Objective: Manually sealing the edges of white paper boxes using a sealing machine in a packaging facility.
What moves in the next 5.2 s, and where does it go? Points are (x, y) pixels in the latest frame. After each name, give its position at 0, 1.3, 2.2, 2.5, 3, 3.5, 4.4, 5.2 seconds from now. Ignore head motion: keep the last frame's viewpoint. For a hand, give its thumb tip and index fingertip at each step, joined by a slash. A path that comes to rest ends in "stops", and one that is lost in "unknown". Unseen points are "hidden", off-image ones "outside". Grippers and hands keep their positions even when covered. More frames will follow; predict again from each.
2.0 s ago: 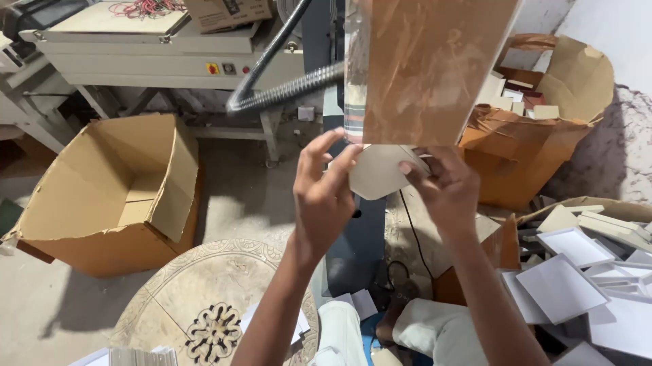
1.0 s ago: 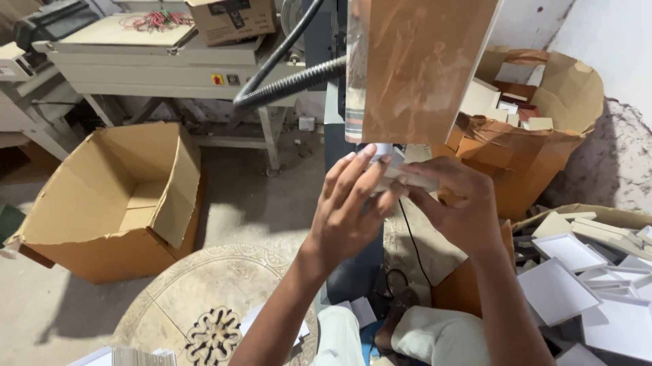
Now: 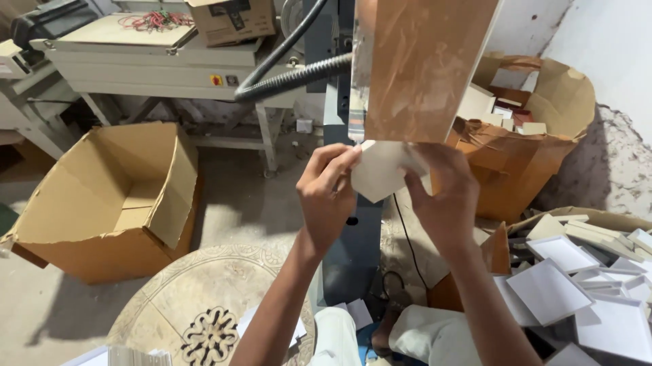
white paper box: (384, 169) (422, 319) (441, 327) (450, 332) hidden hidden hidden hidden
white paper box: (270, 323) (270, 323) (270, 323) (270, 323) (269, 325) (334, 323) (376, 179) (376, 177)
left hand: (345, 163)/(356, 143) outside/(346, 261) outside/(377, 273) outside/(408, 283) (290, 357)/(280, 345) (311, 318)/(312, 310) (345, 166)/(348, 159) (346, 158)/(349, 149)
right hand: (404, 167)/(421, 142) outside/(480, 264) outside/(512, 286) outside/(495, 294) outside (376, 332)/(382, 285) (405, 177)/(407, 166) (402, 170)/(406, 164)

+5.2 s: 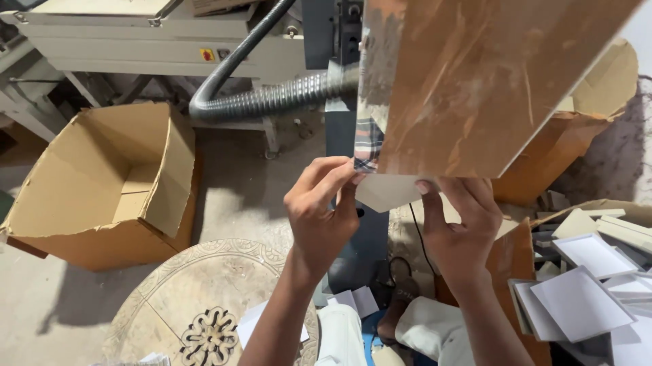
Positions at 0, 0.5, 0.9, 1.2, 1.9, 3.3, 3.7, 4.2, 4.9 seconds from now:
white paper box: (390, 188) (424, 198) (404, 193) (400, 192) (386, 189) (423, 279) outside outside (592, 364)
left hand: (354, 170)/(358, 161) (384, 189)/(390, 186) (365, 191)/(372, 176) (357, 206)/(366, 193) (335, 182)/(348, 161) (391, 341)/(356, 200) outside/(365, 290) outside/(423, 272) (410, 165)/(408, 155)
right hand: (424, 182)/(430, 175) (430, 202)/(444, 177) (432, 187)/(469, 166) (442, 200)/(492, 179) (434, 189)/(444, 181) (458, 325)/(441, 321) outside outside/(631, 315) outside/(638, 345)

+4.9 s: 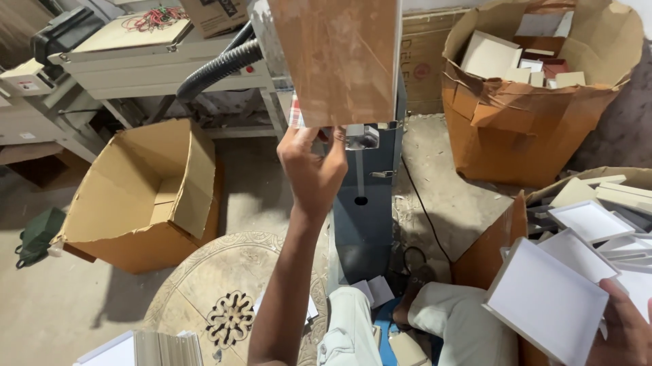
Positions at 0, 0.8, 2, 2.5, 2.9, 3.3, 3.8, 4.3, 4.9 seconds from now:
white paper box: (284, 308) (284, 308) (279, 302) (273, 304) (350, 269) (345, 143) (348, 151) (348, 152) (362, 142)
left hand: (338, 125)/(334, 116) (333, 130)/(334, 130) (289, 328)/(285, 319) (282, 331)/(281, 317) (318, 258)/(311, 253) (302, 139)/(302, 118) (306, 143)/(309, 126) (303, 144)/(304, 129) (322, 154)/(331, 151)
right hand: (572, 329)/(598, 286) (571, 349)/(610, 306) (464, 321)/(480, 298) (442, 337)/(441, 318) (369, 280)/(365, 242) (369, 143)/(363, 119) (371, 152)/(371, 127) (370, 147)/(368, 127) (362, 142)/(362, 112)

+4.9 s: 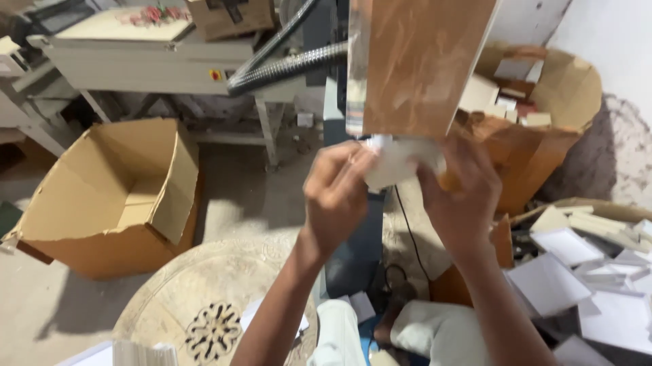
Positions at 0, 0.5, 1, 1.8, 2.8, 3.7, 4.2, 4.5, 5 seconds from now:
white paper box: (400, 163) (379, 166) (376, 167) (391, 264) (401, 331) (508, 312) hidden hidden hidden
white paper box: (271, 319) (271, 319) (271, 319) (271, 319) (271, 319) (271, 319) (273, 320) (326, 339) (385, 196)
left hand: (367, 172)/(381, 169) (343, 160)/(351, 146) (340, 159)/(345, 146) (360, 312)/(339, 211) outside/(343, 280) (356, 346)/(336, 285) (287, 343)/(283, 330) (303, 340)/(302, 327) (352, 194)/(348, 177)
right hand: (406, 163)/(412, 135) (406, 164)/(407, 144) (403, 165)/(405, 145) (405, 301)/(402, 292) outside/(452, 285) outside/(538, 305) unknown

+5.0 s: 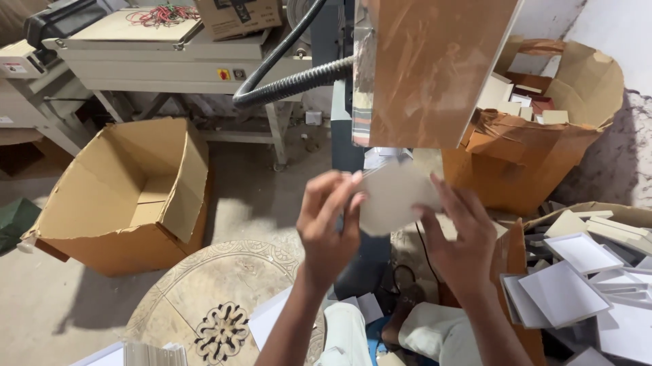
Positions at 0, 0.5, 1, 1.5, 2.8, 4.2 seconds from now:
white paper box: (395, 197) (388, 173) (398, 162) (393, 175) (394, 176) (396, 317)
left hand: (361, 193)/(357, 176) (353, 168)/(358, 156) (374, 176)/(377, 166) (360, 163)/(363, 154) (360, 168)/(369, 155) outside/(347, 254)
right hand: (421, 211)/(432, 178) (416, 181)/(420, 160) (417, 176)/(429, 152) (416, 176)/(419, 157) (418, 174)/(432, 144) (427, 350)/(442, 264)

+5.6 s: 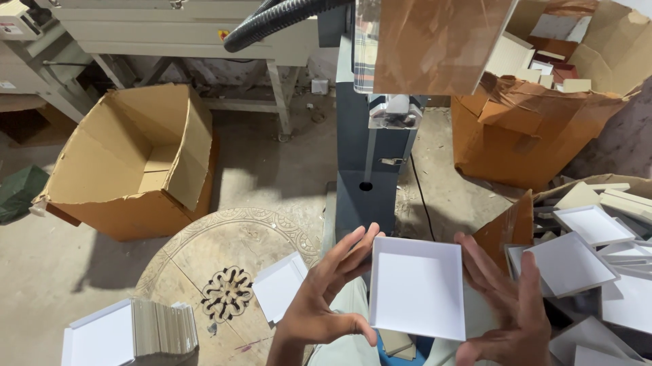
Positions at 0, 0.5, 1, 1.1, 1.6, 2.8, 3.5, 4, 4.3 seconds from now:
white paper box: (418, 288) (617, 285) hidden hidden hidden hidden hidden hidden hidden
white paper box: (281, 287) (281, 287) (287, 275) (286, 279) (395, 166) (390, 134) (388, 124) (392, 133) (407, 126)
left hand: (372, 347)/(359, 231) (347, 290)/(339, 255) (287, 303)/(289, 291) (299, 297)/(299, 283) (361, 177)/(360, 151) (351, 133)/(363, 112) (358, 115)/(359, 104) (355, 125)/(362, 106) (371, 134)/(377, 122)
right hand: (461, 355)/(528, 248) (555, 300)/(547, 281) (484, 344)/(487, 314) (447, 318)/(453, 286) (416, 180)/(432, 145) (422, 134)/(447, 100) (420, 130)/(432, 110) (423, 136)/(434, 115) (425, 139)/(459, 99)

